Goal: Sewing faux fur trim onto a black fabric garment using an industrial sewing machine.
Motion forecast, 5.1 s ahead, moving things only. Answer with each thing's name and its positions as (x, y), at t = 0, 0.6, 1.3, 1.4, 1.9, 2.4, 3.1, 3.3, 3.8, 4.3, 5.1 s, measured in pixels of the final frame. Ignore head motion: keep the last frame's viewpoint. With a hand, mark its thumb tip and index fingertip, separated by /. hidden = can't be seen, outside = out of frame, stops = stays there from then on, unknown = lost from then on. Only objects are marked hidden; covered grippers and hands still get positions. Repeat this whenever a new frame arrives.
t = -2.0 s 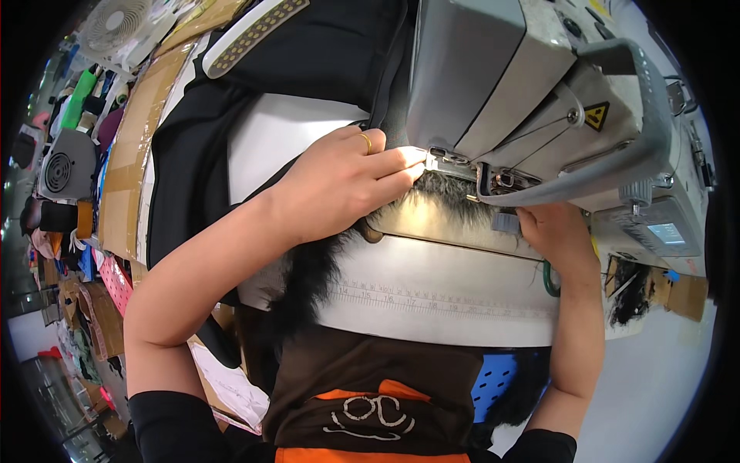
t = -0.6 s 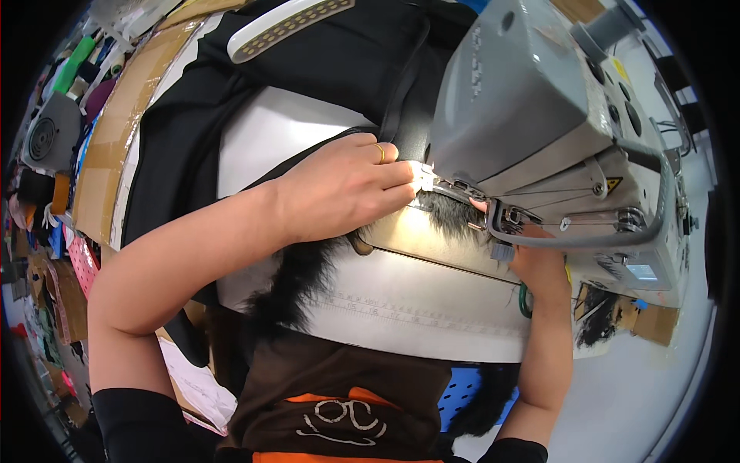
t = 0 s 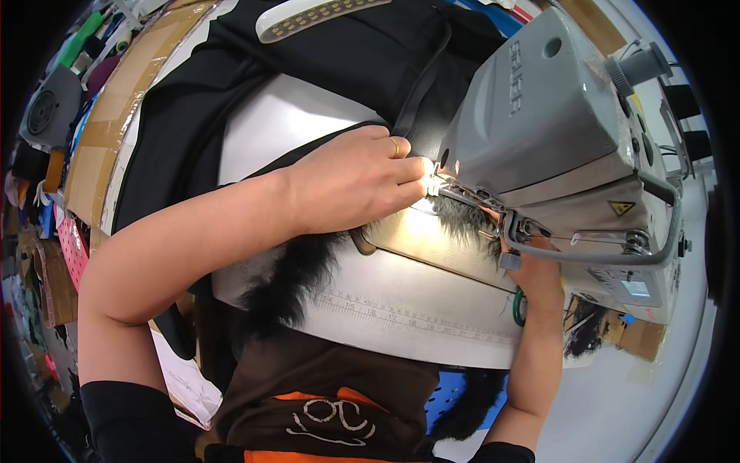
black fabric garment: (312, 56) (312, 58) (304, 59) (309, 58) (308, 52) (301, 55) (278, 44) (287, 51) (314, 55) (311, 52) (310, 50)
black faux fur strip: (295, 275) (283, 281) (284, 289) (284, 291) (282, 300) (267, 288) (307, 278) (318, 278) (302, 297) (264, 291) (269, 287)
left hand: (393, 194)/(397, 189) (391, 201)/(408, 190) (373, 199)/(399, 174) (371, 209)/(392, 176) (372, 210)/(381, 190) (374, 192)/(381, 166) (396, 79)/(394, 60) (362, 110)/(370, 94) (388, 213)/(396, 198) (378, 214)/(395, 201) (369, 216)/(396, 203)
right hand: (498, 239)/(505, 233) (494, 240)/(496, 236) (462, 230)/(438, 214) (465, 240)/(440, 224) (434, 232)/(444, 206) (446, 222)/(436, 211) (468, 225)/(449, 212) (471, 227)/(450, 213) (462, 224)/(447, 208) (467, 237)/(439, 218) (463, 248)/(453, 225)

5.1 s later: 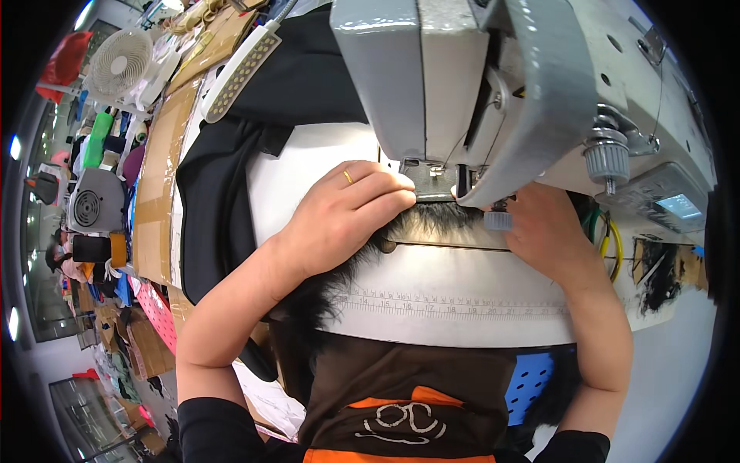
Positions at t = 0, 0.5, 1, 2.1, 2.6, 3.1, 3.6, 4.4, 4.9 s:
black fabric garment: (277, 95) (282, 97) (276, 101) (273, 100) (274, 105) (234, 150) (201, 164) (251, 162) (251, 162)
black faux fur strip: (312, 301) (309, 291) (312, 286) (310, 284) (312, 282) (304, 309) (310, 306) (305, 303) (301, 302)
green and yellow scissors: (602, 235) (602, 235) (602, 235) (602, 235) (602, 235) (602, 235) (605, 258) (441, 314) (432, 307)
left hand: (387, 217)/(406, 197) (396, 214)/(416, 194) (395, 203)/(403, 191) (406, 189)/(403, 181) (403, 187)/(403, 178) (394, 233)/(411, 212) (411, 229)/(389, 216) (396, 225)/(396, 210) (390, 230)/(391, 215)
right hand: (497, 220)/(479, 199) (514, 209)/(516, 209) (522, 199)/(519, 190) (528, 181)/(537, 184) (525, 197)/(535, 194) (527, 238)/(519, 207) (601, 290)/(625, 251) (444, 336)/(440, 306) (438, 325)/(431, 303)

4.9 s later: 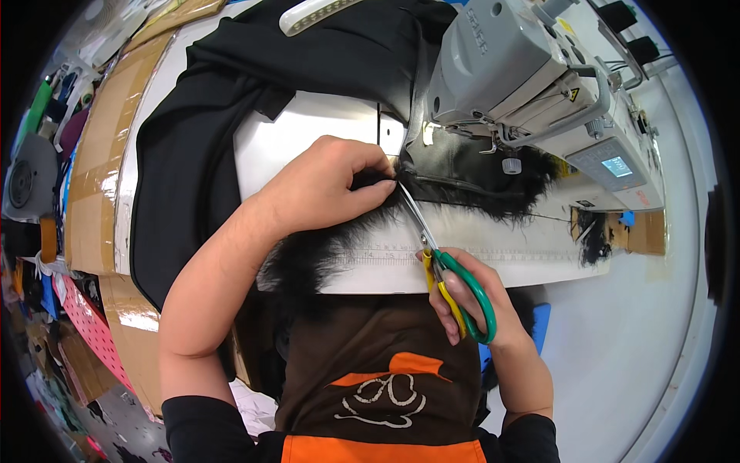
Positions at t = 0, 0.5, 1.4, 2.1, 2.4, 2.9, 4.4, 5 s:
black faux fur strip: (303, 264) (301, 248) (521, 284) (604, 253) (587, 233) (600, 241) stops
green and yellow scissors: (435, 255) (434, 250) (553, 209) stops
left hand: (388, 189)/(384, 177) (376, 183)/(370, 182) (533, 263)/(547, 248) (514, 327)/(514, 313) (494, 339)/(502, 310) (431, 251)/(445, 233) (396, 176)/(415, 164) (403, 176)/(411, 169)
right hand: (442, 271)/(420, 258) (432, 276)/(416, 256) (490, 302)/(484, 276) (662, 204)/(655, 203) (643, 175)/(640, 172) (582, 254)/(575, 252) (429, 197)/(429, 183) (428, 194)/(429, 183)

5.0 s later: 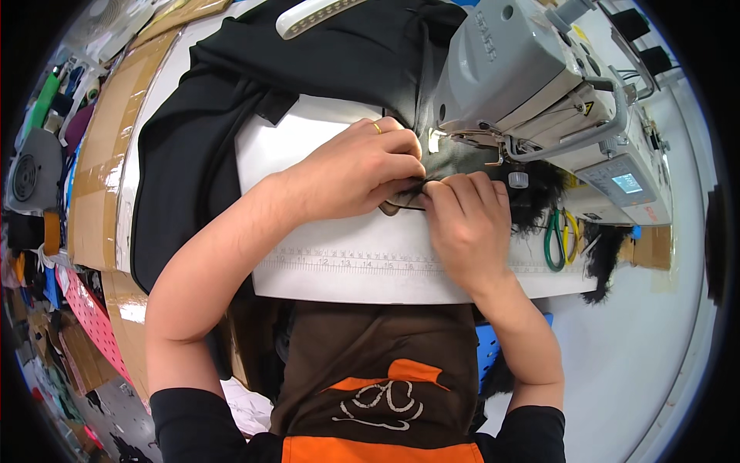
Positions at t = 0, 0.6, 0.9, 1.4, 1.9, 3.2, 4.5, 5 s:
black fabric garment: (310, 67) (303, 69) (311, 70) (320, 72) (331, 72) (381, 57) (390, 57) (377, 41)
left hand: (405, 182)/(414, 176) (402, 182)/(413, 174) (399, 183)/(405, 173) (396, 183)/(401, 176) (400, 190)/(410, 179) (391, 201)/(409, 186) (390, 203)/(408, 183) (404, 177)/(417, 163)
right hand: (431, 202)/(432, 190) (432, 197)/(430, 177) (434, 196)/(428, 175) (422, 193)/(424, 181) (431, 196)/(430, 183) (441, 216)/(432, 194) (436, 205)/(430, 187) (445, 185)/(432, 165)

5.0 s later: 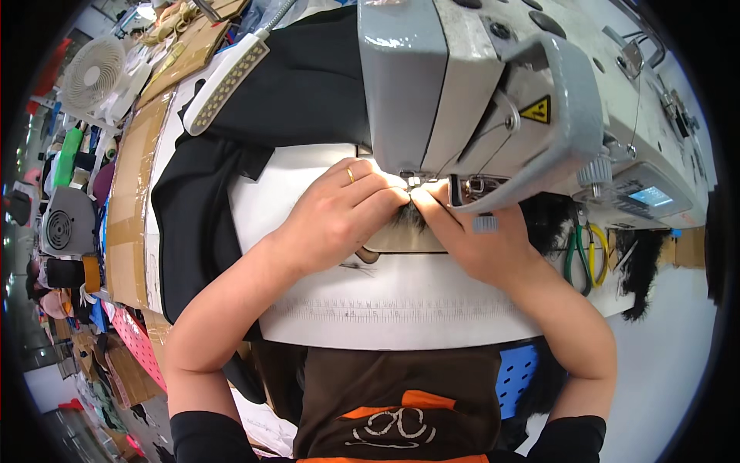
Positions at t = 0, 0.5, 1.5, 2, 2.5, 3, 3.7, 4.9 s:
left hand: (389, 215)/(398, 199) (383, 226)/(397, 204) (375, 228)/(385, 216) (376, 226)/(390, 210) (377, 223)/(391, 209) (372, 218)/(393, 202) (373, 216)/(388, 207) (382, 206)/(390, 197)
right hand: (441, 215)/(423, 196) (433, 225)/(424, 196) (419, 239)/(422, 197) (425, 231)/(423, 190) (427, 224)/(424, 188) (431, 223)/(424, 189) (440, 217)/(429, 191) (472, 213)/(461, 201)

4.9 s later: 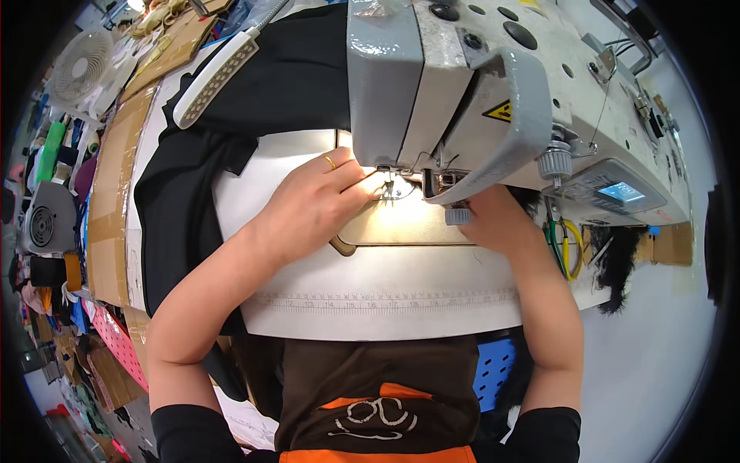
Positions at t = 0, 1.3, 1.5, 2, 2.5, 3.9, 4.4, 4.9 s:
black fabric garment: (254, 102) (250, 106) (249, 107) (231, 81) (184, 132) (200, 237) (194, 216) (192, 191)
left hand: (361, 202)/(368, 193) (360, 148)/(356, 135) (363, 146)/(354, 138) (248, 120)/(251, 106) (155, 199)/(127, 177) (196, 151)/(160, 145) (241, 135)/(232, 101) (244, 216)/(220, 236)
right hand: (448, 210)/(438, 198) (418, 193)/(444, 165) (422, 194)/(445, 171) (435, 192)/(443, 165) (455, 180)/(459, 164) (259, 302)/(255, 242) (235, 365)/(194, 348) (258, 325)/(237, 292)

